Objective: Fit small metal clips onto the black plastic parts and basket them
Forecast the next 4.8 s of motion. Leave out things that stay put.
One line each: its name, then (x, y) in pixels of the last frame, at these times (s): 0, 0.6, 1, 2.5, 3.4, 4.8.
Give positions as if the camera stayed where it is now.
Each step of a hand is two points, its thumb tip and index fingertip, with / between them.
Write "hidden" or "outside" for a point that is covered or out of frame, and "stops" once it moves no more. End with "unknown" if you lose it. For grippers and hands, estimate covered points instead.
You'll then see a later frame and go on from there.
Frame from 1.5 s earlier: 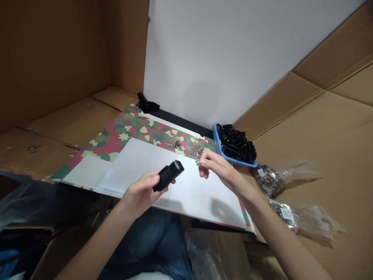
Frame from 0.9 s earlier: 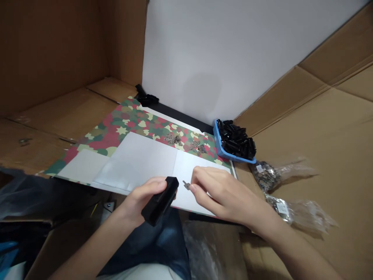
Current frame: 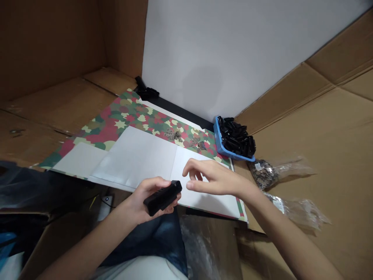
black plastic part: (163, 198) (179, 202) (176, 201) (174, 203) (192, 206) (212, 217)
left hand: (171, 183)/(177, 191) (181, 197)/(179, 202) (186, 200)/(180, 208) (181, 200)/(181, 201) (190, 196)/(202, 195) (176, 137)/(172, 136)
right hand: (183, 186)/(184, 179) (181, 208)/(184, 199) (183, 207)/(185, 199) (186, 207)/(192, 200) (188, 221)/(187, 202) (218, 231)/(205, 211)

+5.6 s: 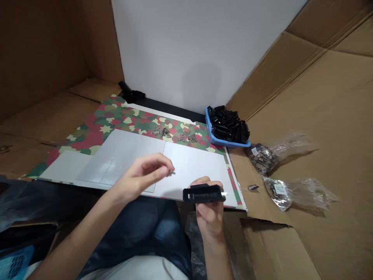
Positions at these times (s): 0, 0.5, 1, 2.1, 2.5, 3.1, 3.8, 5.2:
black plastic part: (203, 194) (185, 206) (184, 203) (156, 212) (157, 214) (164, 214) (172, 225) (178, 223)
small metal clip: (224, 194) (209, 218) (215, 212) hidden hidden hidden hidden hidden
small metal clip: (172, 173) (169, 194) (172, 198) hidden hidden hidden hidden hidden
left hand: (171, 167)/(172, 171) (170, 190)/(169, 193) (169, 193)/(178, 200) (156, 214)/(170, 201) (157, 217)/(172, 205) (162, 216)/(158, 214) (157, 220)/(165, 205) (154, 217)/(161, 215)
right hand: (200, 202)/(203, 192) (177, 212)/(185, 194) (184, 211)/(190, 193) (161, 211)/(163, 211) (161, 211)/(165, 212) (168, 216)/(163, 209) (171, 212)/(161, 224) (170, 209)/(161, 232)

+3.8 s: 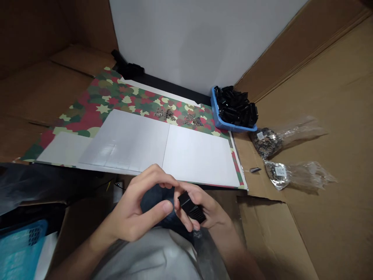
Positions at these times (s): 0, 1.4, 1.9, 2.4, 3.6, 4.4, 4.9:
black plastic part: (191, 208) (195, 205) (206, 171) (234, 111) (195, 133) (200, 134) (203, 134)
left hand: (172, 203)/(180, 188) (167, 200)/(176, 197) unknown
right hand: (187, 195)/(174, 206) (183, 192)/(176, 212) (209, 172)/(199, 169) (236, 105)/(221, 120) (196, 131)/(194, 135) (174, 122)/(177, 126) (174, 124)/(175, 126)

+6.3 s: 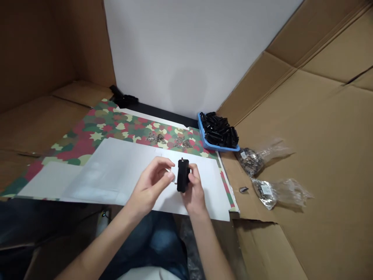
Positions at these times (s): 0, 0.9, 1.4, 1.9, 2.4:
black plastic part: (183, 175) (178, 183) stops
small metal clip: (182, 159) (177, 167) stops
small white sticker: (174, 173) (174, 185) stops
left hand: (173, 172)/(173, 169) (172, 183)/(172, 178) stops
right hand: (188, 172)/(185, 169) (183, 180)/(181, 177) (181, 181)/(181, 178) (182, 181)/(180, 180) (182, 181)/(180, 186)

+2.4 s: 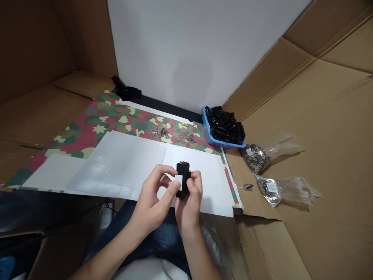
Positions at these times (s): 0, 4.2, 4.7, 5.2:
large clear plastic bag of black parts: (201, 243) (201, 243) (201, 243) outside
left hand: (177, 179)/(177, 175) (208, 276)/(204, 269) (180, 278)/(166, 252) (196, 271)/(184, 257)
right hand: (188, 177)/(186, 182) outside unknown

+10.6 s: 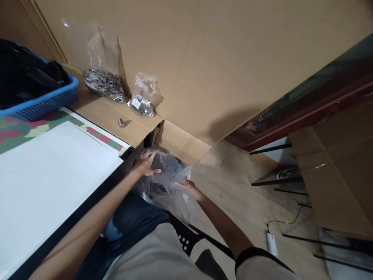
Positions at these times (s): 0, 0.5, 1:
large clear plastic bag of black parts: (165, 183) (173, 175) (178, 169)
left hand: (159, 168)/(156, 152) (159, 172)/(156, 162) (176, 203)/(176, 195)

